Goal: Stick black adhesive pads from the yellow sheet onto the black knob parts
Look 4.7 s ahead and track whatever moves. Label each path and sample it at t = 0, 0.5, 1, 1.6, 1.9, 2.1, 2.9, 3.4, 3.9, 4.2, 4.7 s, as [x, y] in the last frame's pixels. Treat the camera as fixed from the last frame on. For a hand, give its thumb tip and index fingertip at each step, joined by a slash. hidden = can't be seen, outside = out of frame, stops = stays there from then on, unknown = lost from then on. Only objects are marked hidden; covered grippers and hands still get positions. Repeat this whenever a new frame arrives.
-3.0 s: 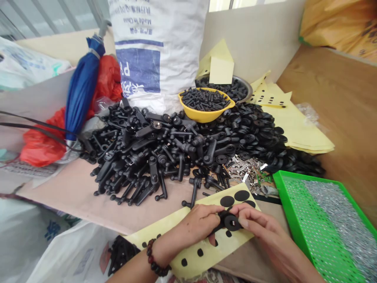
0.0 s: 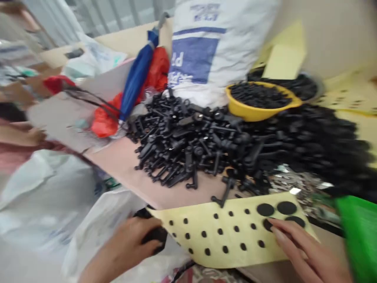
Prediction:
yellow adhesive pad backing sheet: [230, 233] [223, 221] [223, 219] [223, 219] [223, 219] [222, 218] [235, 217] stops
black knob handle part: [227, 190] [227, 190] [227, 190] [227, 190] [227, 190] [227, 190] [243, 197] [253, 218] stops
round black adhesive pad: [270, 225] [270, 225] [273, 221] [273, 221] [273, 224] [272, 224] [279, 225] [272, 222] [269, 222] stops
left hand: [159, 238]/[169, 226] [266, 250]/[268, 239] [275, 243]/[271, 227] [273, 241]/[270, 227] [271, 241]/[266, 231] [271, 248]/[267, 237] [247, 202]/[249, 192] [256, 215]/[273, 222] [258, 214]/[276, 224] [261, 213]/[273, 224] [266, 218]/[274, 227]
right hand: [283, 237]/[273, 226] [290, 234]/[277, 220] [290, 228]/[278, 224] [285, 223]/[281, 231] [283, 226]/[282, 238] [283, 229]/[280, 238] [296, 223]/[299, 239] [288, 219]/[293, 234] [283, 221]/[288, 235] stops

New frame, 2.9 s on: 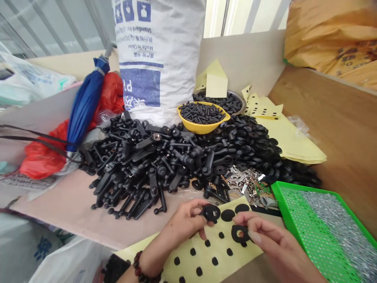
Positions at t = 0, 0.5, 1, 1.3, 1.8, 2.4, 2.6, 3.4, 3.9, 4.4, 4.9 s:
yellow adhesive pad backing sheet: [197, 246] [197, 246] [197, 246] [197, 246] [197, 246] [197, 246] [197, 246] [197, 246] [197, 246] [185, 278] [180, 249]
black knob handle part: [209, 214] [219, 234] [219, 236] [219, 236] [219, 237] [222, 233] [222, 234] [220, 242] [102, 282] hidden hidden
round black adhesive pad: [240, 233] [234, 232] [232, 233] [232, 234] [231, 234] [229, 231] [227, 232] [223, 238] hidden hidden hidden
left hand: [210, 221]/[212, 207] [219, 232]/[233, 233] [220, 231]/[235, 235] [222, 229]/[234, 235] [226, 233]/[235, 238] [230, 235]/[231, 231] [232, 236]/[226, 230] [231, 238]/[225, 234] outside/[115, 269] [129, 267]/[134, 253] [236, 251]/[235, 237]
right hand: [247, 229]/[254, 244] [241, 228]/[248, 241] [240, 230]/[246, 242] [240, 231]/[247, 244] [238, 231]/[246, 243] [234, 233]/[243, 244] [234, 236]/[239, 247] [227, 238]/[214, 226] [235, 259]/[225, 246] [247, 260]/[240, 250] [251, 236]/[243, 230]

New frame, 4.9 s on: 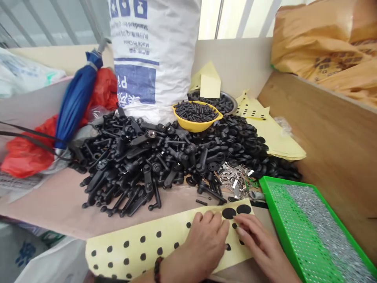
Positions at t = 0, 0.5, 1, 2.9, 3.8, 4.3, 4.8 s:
yellow adhesive pad backing sheet: [174, 242] [180, 235] [180, 232] [188, 236] stops
black knob handle part: [210, 193] [210, 193] [210, 193] [212, 191] [213, 192] [221, 209] [221, 216]
round black adhesive pad: [229, 213] [228, 209] [229, 208] [227, 219] [237, 215] [240, 215] [235, 215]
left hand: [227, 242]/[226, 229] [228, 233]/[225, 220] [231, 229]/[226, 219] [208, 194]/[207, 189] [204, 197]/[214, 187] [220, 215]/[225, 206] [218, 227]/[228, 213]
right hand: [240, 227]/[233, 222] [236, 215]/[228, 212] [238, 213]/[231, 211] [236, 220]/[237, 229] [243, 216]/[245, 227] [246, 217]/[248, 229] [240, 216]/[246, 229]

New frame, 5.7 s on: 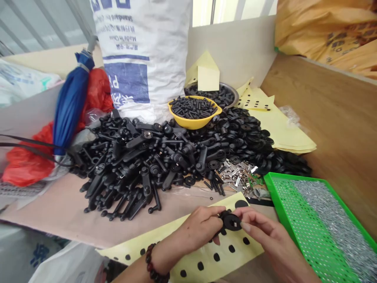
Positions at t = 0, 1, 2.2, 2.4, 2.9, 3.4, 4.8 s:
black knob handle part: [226, 219] [222, 226] [217, 232] [213, 236] [206, 238] hidden hidden
round black adhesive pad: [232, 222] [226, 226] [220, 227] [220, 225] [213, 228] hidden hidden
left hand: [222, 223]/[237, 229] [231, 226]/[229, 226] [226, 237]/[227, 222] [227, 232]/[226, 221] [208, 227]/[216, 219] unknown
right hand: [239, 221]/[247, 233] [231, 229]/[237, 240] [227, 229]/[217, 213] [227, 230]/[220, 211] [224, 237]/[216, 218] [249, 221]/[244, 214] [252, 219]/[245, 218]

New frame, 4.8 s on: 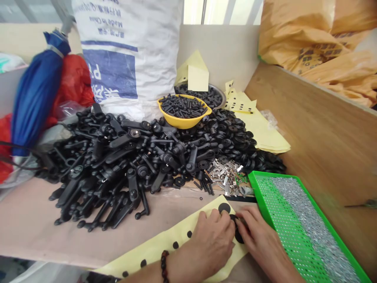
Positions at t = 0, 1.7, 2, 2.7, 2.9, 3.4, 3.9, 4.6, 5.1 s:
yellow adhesive pad backing sheet: [180, 245] [189, 251] stops
black knob handle part: [192, 160] [192, 160] [190, 156] [189, 228] [194, 239] [206, 224] [207, 236] stops
round black adhesive pad: [234, 218] hidden hidden hidden [219, 228] [227, 228] [220, 229] [217, 232] [216, 232]
left hand: [235, 240]/[230, 227] [180, 180]/[183, 170] [192, 168]/[194, 152] [181, 220]/[180, 214] [185, 234]/[189, 231] [203, 231]/[208, 210] [213, 239]/[219, 219] [206, 224]/[219, 235] [208, 221]/[220, 236]

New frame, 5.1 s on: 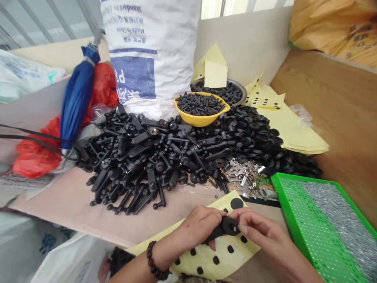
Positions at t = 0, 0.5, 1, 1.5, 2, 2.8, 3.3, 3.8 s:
yellow adhesive pad backing sheet: [201, 240] [201, 240] [201, 240] [201, 240] [201, 240] [201, 240] [201, 240] [193, 243]
left hand: [223, 216]/[236, 233] [223, 214]/[232, 232] [225, 221]/[233, 230] [230, 226]/[231, 226] [225, 223]/[228, 225] [229, 231]/[231, 225] [153, 268]/[159, 249] [252, 263]/[245, 254]
right hand: [237, 224]/[244, 236] [237, 223]/[244, 235] [234, 224]/[243, 234] [234, 226]/[237, 238] [240, 225]/[234, 239] [226, 230]/[212, 215] unknown

